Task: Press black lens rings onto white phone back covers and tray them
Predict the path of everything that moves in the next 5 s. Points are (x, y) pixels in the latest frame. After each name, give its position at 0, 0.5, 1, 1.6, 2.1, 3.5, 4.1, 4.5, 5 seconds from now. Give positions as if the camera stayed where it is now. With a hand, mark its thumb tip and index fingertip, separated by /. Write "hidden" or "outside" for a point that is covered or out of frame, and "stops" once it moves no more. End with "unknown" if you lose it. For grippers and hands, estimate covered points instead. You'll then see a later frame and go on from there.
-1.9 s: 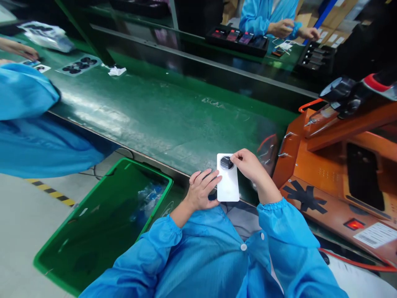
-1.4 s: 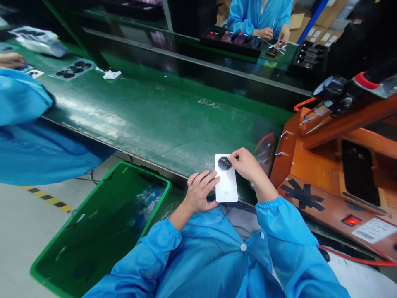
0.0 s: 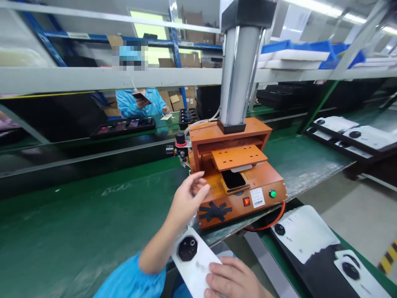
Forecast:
white phone back cover with black lens ring: (196, 265) (252, 202) (240, 184) (231, 174) (229, 176) (236, 186) stops
white phone back cover with black lens ring: (241, 169) (241, 169) (233, 209) (221, 263) (228, 251) (261, 263) (293, 243) stops
left hand: (207, 186)/(203, 175) (232, 156)/(230, 157) (227, 155)/(230, 156) (219, 259)/(222, 263) (221, 260)/(223, 261) (236, 282)/(238, 270) (169, 247)/(168, 242) unknown
right hand: (214, 296)/(208, 295) (266, 227)/(258, 217) (248, 197)/(239, 186) (237, 178)/(227, 172) (238, 185)/(228, 175) (264, 270)/(259, 256) (294, 244)/(294, 234) (296, 229)/(305, 221) (293, 221)/(302, 221)

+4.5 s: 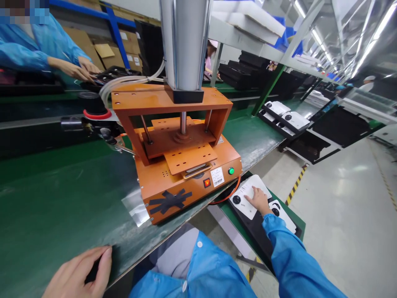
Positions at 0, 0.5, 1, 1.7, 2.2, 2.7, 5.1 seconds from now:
white phone back cover with black lens ring: (244, 205) (244, 205) (244, 204) (248, 191) (246, 192) (248, 195) hidden
right hand: (247, 194)/(253, 186) (245, 188)/(251, 187) (244, 205)/(245, 195) (249, 195)/(250, 189) (246, 195)/(247, 185) (246, 194)/(248, 187) (280, 217)/(287, 215)

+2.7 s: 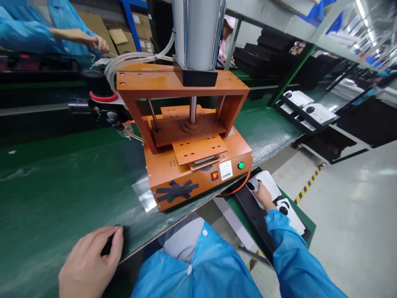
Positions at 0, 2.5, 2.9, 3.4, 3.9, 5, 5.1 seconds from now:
small stack of white phone back covers: (290, 215) (287, 217) (287, 216) (286, 218) (285, 214) (282, 199) (258, 192)
right hand: (253, 190)/(257, 182) (288, 216)/(297, 214) (286, 217)/(297, 217) (285, 217)/(295, 218) (287, 218)/(290, 218) (282, 202)/(283, 198) (264, 195)/(264, 191)

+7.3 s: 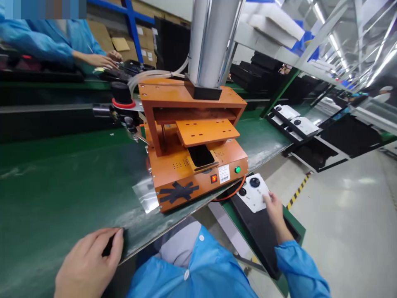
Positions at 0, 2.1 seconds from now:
left hand: (120, 237)/(119, 233) (147, 215)/(157, 202)

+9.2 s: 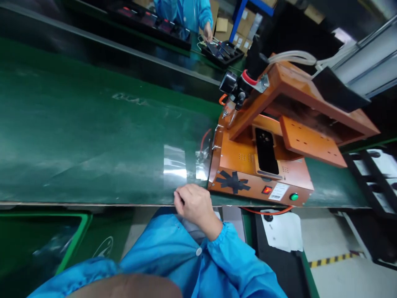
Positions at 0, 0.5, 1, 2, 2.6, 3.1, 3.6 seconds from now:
right hand: (176, 194)/(179, 196) (178, 194)/(178, 199) (179, 196)/(180, 200) (182, 193)/(180, 198) (179, 167)/(175, 162) (176, 170)/(171, 171) unknown

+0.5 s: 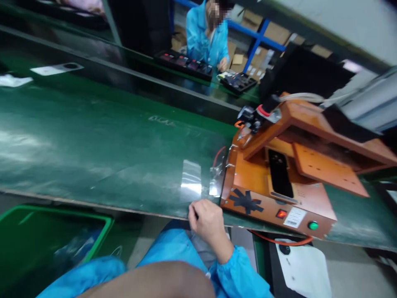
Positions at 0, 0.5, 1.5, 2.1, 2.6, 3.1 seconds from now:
right hand: (194, 207)/(194, 213) (195, 210)/(195, 214) (199, 207)/(196, 212) (198, 182)/(194, 177) (195, 185)/(190, 185) unknown

